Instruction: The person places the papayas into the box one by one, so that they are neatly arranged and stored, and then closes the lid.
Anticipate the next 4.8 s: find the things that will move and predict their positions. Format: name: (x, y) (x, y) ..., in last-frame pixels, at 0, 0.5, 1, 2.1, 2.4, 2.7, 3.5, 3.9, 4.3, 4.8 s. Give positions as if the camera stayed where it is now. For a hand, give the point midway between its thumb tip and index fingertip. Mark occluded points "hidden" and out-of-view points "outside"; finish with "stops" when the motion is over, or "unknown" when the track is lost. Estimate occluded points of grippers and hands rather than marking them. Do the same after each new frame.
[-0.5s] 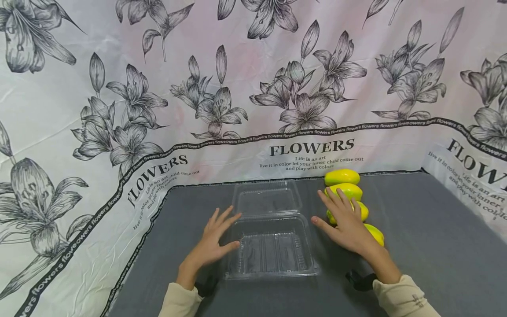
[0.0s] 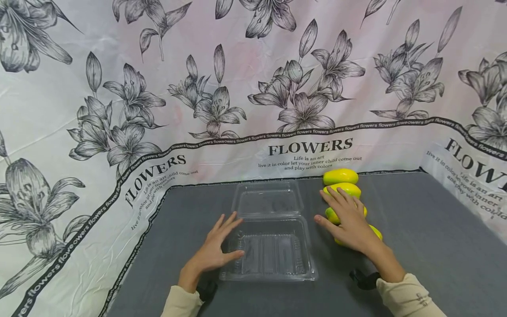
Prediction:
clear plastic clamshell box: (268, 232) (272, 227) (273, 227) (274, 223) stops
right hand: (320, 203) (324, 206) (332, 208) (349, 217) (352, 221) (352, 225) (349, 230) stops

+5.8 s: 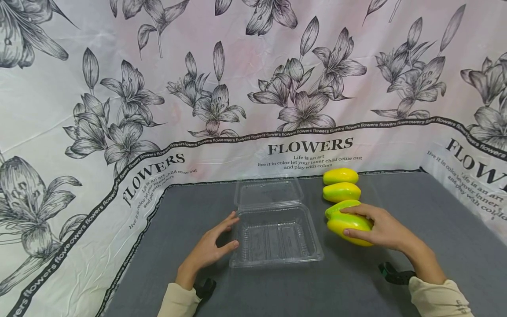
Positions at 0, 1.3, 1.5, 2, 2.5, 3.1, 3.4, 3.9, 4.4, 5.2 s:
yellow-green papaya: (351, 229) (344, 219) (343, 220) (341, 219) (337, 218) (332, 219) (329, 220) (322, 219) (309, 219) (286, 224)
right hand: (345, 221) (339, 213) (338, 213) (336, 213) (334, 214) (329, 215) (326, 216) (320, 215) (309, 214) (286, 218)

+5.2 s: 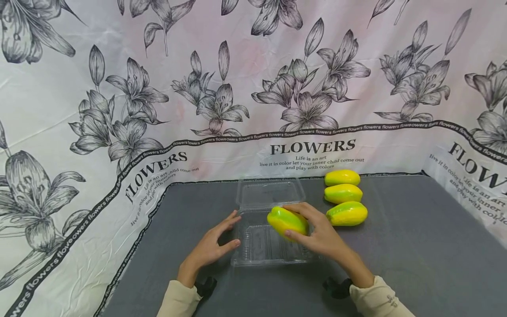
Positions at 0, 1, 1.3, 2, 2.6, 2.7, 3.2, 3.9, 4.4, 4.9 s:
yellow-green papaya: (288, 224) (271, 221) (268, 220) (262, 221) (259, 222) (258, 222) (255, 221) stops
right hand: (288, 218) (271, 215) (269, 216) (263, 216) (259, 217) stops

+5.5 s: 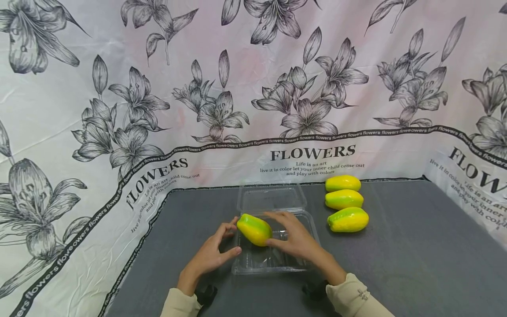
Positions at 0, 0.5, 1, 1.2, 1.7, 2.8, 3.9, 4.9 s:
right hand: (269, 226) (279, 228) (290, 227) (295, 225) (305, 222) (333, 210) (345, 211) (346, 214)

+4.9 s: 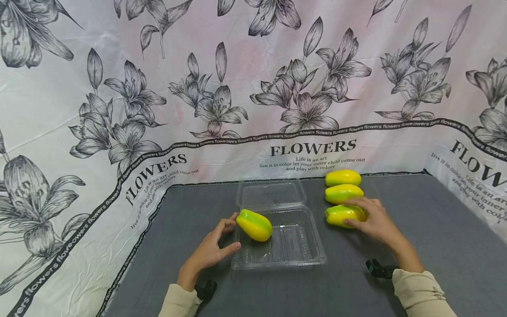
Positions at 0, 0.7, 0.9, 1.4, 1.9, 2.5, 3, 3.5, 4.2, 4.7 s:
yellow-green papaya: (346, 216) (345, 218) (345, 218) (344, 219) (342, 218) (341, 215) (340, 214) (340, 213) (336, 212) (332, 211)
right hand: (346, 211) (344, 213) (343, 214) (342, 214) (340, 214) (340, 212) (341, 210) (341, 209) (335, 208) (332, 207)

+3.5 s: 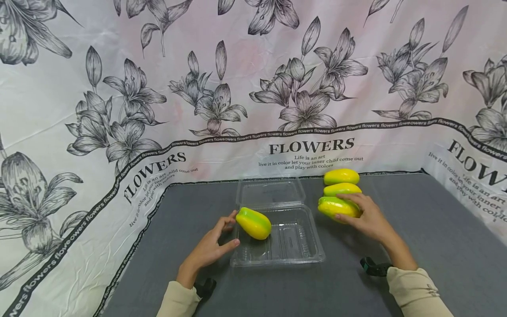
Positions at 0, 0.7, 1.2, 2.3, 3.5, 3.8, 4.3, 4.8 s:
yellow-green papaya: (339, 209) (335, 207) (331, 206) (320, 206) (306, 212) (302, 214) (294, 221) (291, 224)
right hand: (339, 206) (334, 204) (331, 203) (323, 205) (308, 211) (305, 214) (297, 219) (292, 222)

